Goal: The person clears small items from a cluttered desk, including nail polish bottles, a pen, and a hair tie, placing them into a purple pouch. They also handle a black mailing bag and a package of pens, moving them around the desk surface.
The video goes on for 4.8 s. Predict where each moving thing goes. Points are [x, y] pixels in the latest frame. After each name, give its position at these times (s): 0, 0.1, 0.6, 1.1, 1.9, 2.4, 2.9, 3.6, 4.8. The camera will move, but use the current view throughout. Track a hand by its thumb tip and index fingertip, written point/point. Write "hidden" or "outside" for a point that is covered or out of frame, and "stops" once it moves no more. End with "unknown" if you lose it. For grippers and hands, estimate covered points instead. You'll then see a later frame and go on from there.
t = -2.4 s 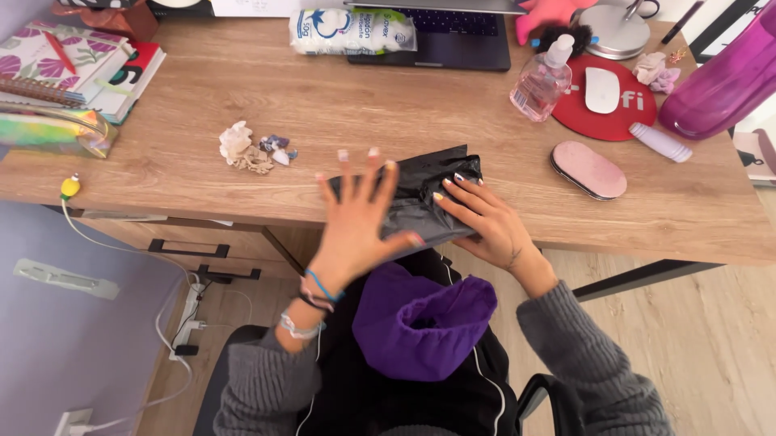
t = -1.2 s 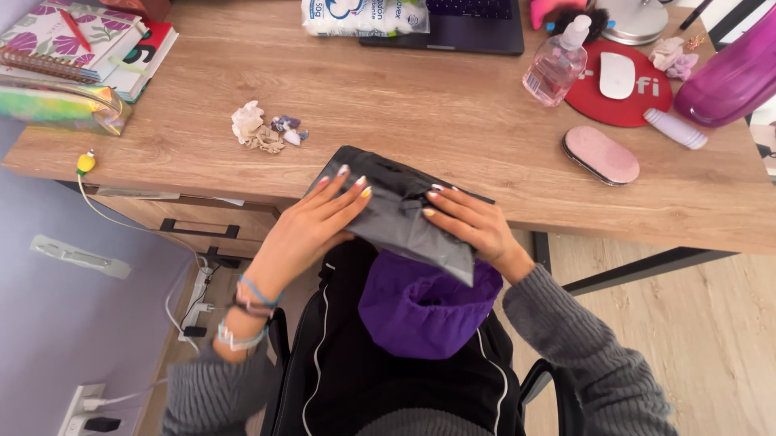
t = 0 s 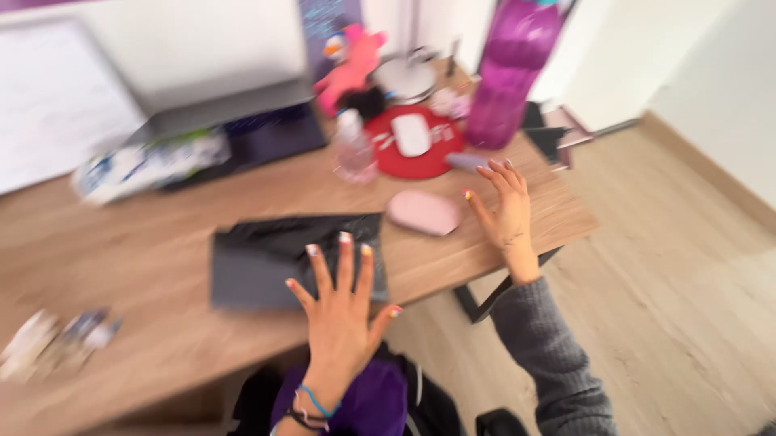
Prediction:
black plastic mailing bag: [291, 263] [291, 263] [291, 263] [291, 263] [304, 316] [294, 333] [290, 329] [299, 307] [307, 301]
small lavender comb: [468, 162] [468, 162] [473, 167] [436, 180] [348, 373] [329, 362] [346, 338] [349, 320] [350, 305]
left hand: [399, 307]/[367, 249] [440, 292]/[420, 233] [488, 255]/[463, 208] [303, 223]/[285, 190] [297, 295]/[296, 286] [308, 300]/[307, 287] [308, 305]/[307, 291] [340, 357]/[342, 335] [326, 305]/[331, 300]
right hand: [468, 192]/[478, 170] [488, 190]/[491, 162] [484, 185]/[491, 169] [455, 196]/[459, 180] [358, 386]/[362, 375] [336, 375]/[345, 365] [336, 347]/[350, 338] [338, 330]/[363, 317] [336, 313]/[362, 304]

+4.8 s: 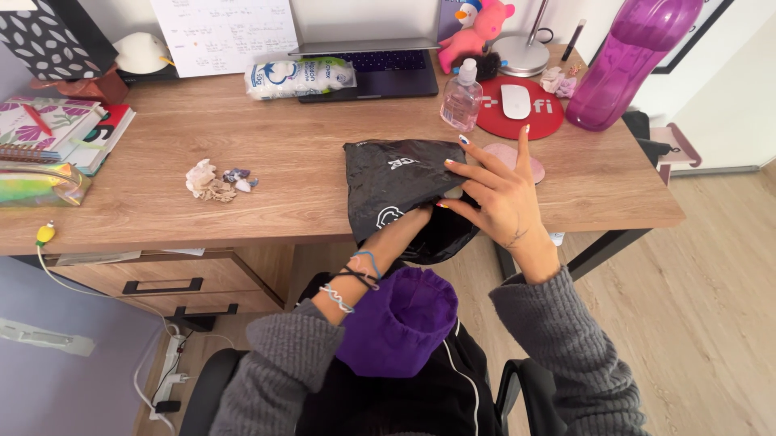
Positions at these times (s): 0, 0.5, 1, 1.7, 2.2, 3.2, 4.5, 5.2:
black plastic mailing bag: [407, 197] [407, 195] [403, 191] [405, 195] [404, 200] [389, 109] [390, 188] [377, 185]
small lavender comb: [452, 194] [449, 190] [446, 195] [402, 178] hidden hidden hidden hidden
left hand: [415, 214]/[420, 212] [400, 210]/[403, 207] [430, 277]/[420, 270] [374, 166]/[379, 155] [376, 270]/[387, 205] [322, 55]/[313, 44] [324, 191]/[327, 216] [409, 220]/[409, 159]
right hand: [439, 197]/[463, 195] [435, 195]/[458, 193] [435, 202]/[459, 197] [400, 192]/[403, 174] [427, 300]/[444, 229] [467, 87]/[483, 101] [450, 175]/[452, 157] [431, 167]/[463, 131]

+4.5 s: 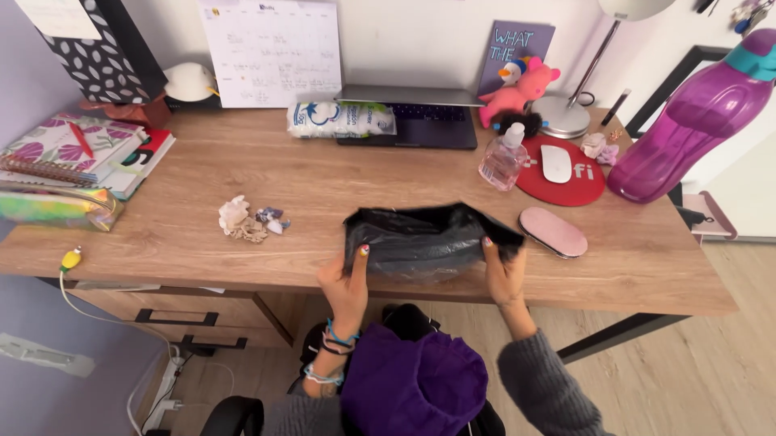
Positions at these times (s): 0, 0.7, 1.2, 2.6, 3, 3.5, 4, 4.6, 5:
black plastic mailing bag: [427, 245] [415, 243] [410, 243] [428, 319] [442, 361] [455, 351] [537, 366] [513, 375] [478, 380]
left hand: [362, 245]/[362, 272] [451, 289]/[456, 225] [415, 279]/[403, 206] [395, 314]/[407, 302] [398, 341]/[411, 336] [369, 293]/[371, 274] [439, 345]/[422, 339] [405, 342]/[407, 339] [399, 327]/[403, 308]
right hand: [489, 236]/[493, 219] [472, 228]/[513, 199] [428, 253]/[430, 214] [441, 323]/[409, 258] [491, 347]/[413, 314] [495, 390]/[481, 321] [565, 411]/[567, 341] [553, 413]/[561, 376] [520, 426]/[518, 382]

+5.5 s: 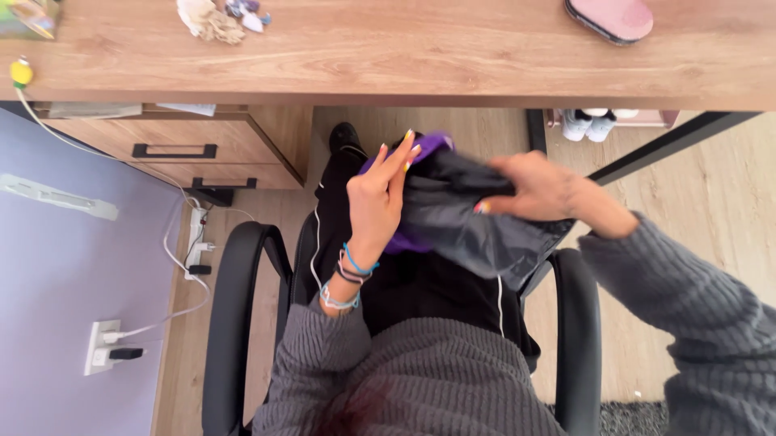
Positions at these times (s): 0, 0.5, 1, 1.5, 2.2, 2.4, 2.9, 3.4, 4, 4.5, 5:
black plastic mailing bag: [475, 216] [459, 242] [447, 210] [446, 214] [439, 218] [433, 217] [396, 186] [361, 188] [356, 180] [364, 179] [363, 176]
purple fabric pouch: [410, 200] [376, 198] [382, 180] [387, 182] [374, 207] [365, 213] [375, 218] [362, 224] [370, 218] [374, 209] [366, 203]
left hand: [401, 162]/[414, 133] [409, 191]/[416, 170] [400, 197]/[368, 158] [410, 180]/[412, 153] [403, 195]/[408, 170] [396, 188]/[401, 166] [369, 176]/[384, 157] [402, 223]/[318, 156] [357, 201]/[333, 151] [352, 203]/[353, 157] [349, 187]/[355, 154]
right hand: [477, 211]/[488, 183] [429, 216]/[445, 219] [438, 185]/[443, 185] [447, 202]/[445, 187] [444, 166]/[441, 158] [441, 207]/[468, 165] [400, 169]/[410, 135] [410, 157]/[358, 133] [386, 183]/[416, 208] [414, 182]/[428, 215] [416, 188]/[429, 219]

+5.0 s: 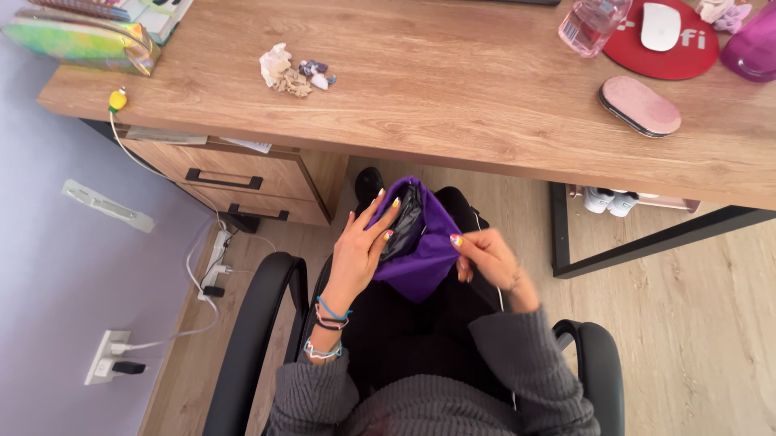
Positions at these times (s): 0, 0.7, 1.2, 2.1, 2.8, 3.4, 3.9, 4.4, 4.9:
black plastic mailing bag: [405, 222] [400, 216] [407, 221] [401, 209] [391, 218] [451, 181] [468, 196] [516, 187] [519, 180]
purple fabric pouch: [416, 248] [411, 245] [413, 245] [408, 231] [400, 245] [432, 224] [467, 226] [495, 215] [487, 204]
left hand: [391, 231]/[401, 201] [389, 225]/[393, 201] [393, 231]/[400, 209] [444, 280]/[412, 280] [386, 290]/[360, 284] [360, 186]/[344, 184] [460, 217]/[470, 149] [497, 196]/[515, 161] [496, 175]/[511, 158]
right hand: [453, 239]/[462, 270] [427, 255]/[432, 223] [437, 268]/[449, 245] [419, 175]/[431, 165] [419, 167]/[440, 172] [529, 158]/[538, 184] [543, 186]/[552, 209] [589, 189]/[591, 212] [562, 187]/[571, 206]

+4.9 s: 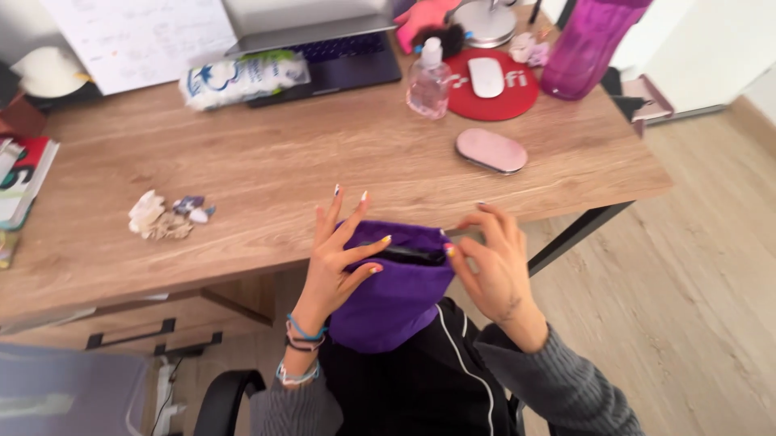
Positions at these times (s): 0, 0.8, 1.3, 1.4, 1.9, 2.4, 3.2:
black plastic mailing bag: [410, 254] [406, 252] [403, 250] [403, 250] [356, 268] [365, 273] [407, 257]
purple fabric pouch: [390, 286] [391, 274] [391, 274] [391, 274] [375, 298] [370, 291] [385, 291]
pink glittery oval case: [491, 150] [485, 147] [471, 179] [454, 200] [404, 271] hidden hidden
left hand: [383, 264]/[392, 242] [461, 185]/[454, 146] [398, 259]/[391, 242] [393, 288]/[383, 258] [374, 315]/[368, 308] [361, 316]/[353, 311] [424, 287]/[394, 225]
right hand: [449, 249]/[464, 263] [476, 166]/[498, 123] [484, 183]/[507, 153] [469, 205]/[496, 174] [401, 279]/[418, 245] [413, 231]/[403, 219] [432, 232]/[431, 238]

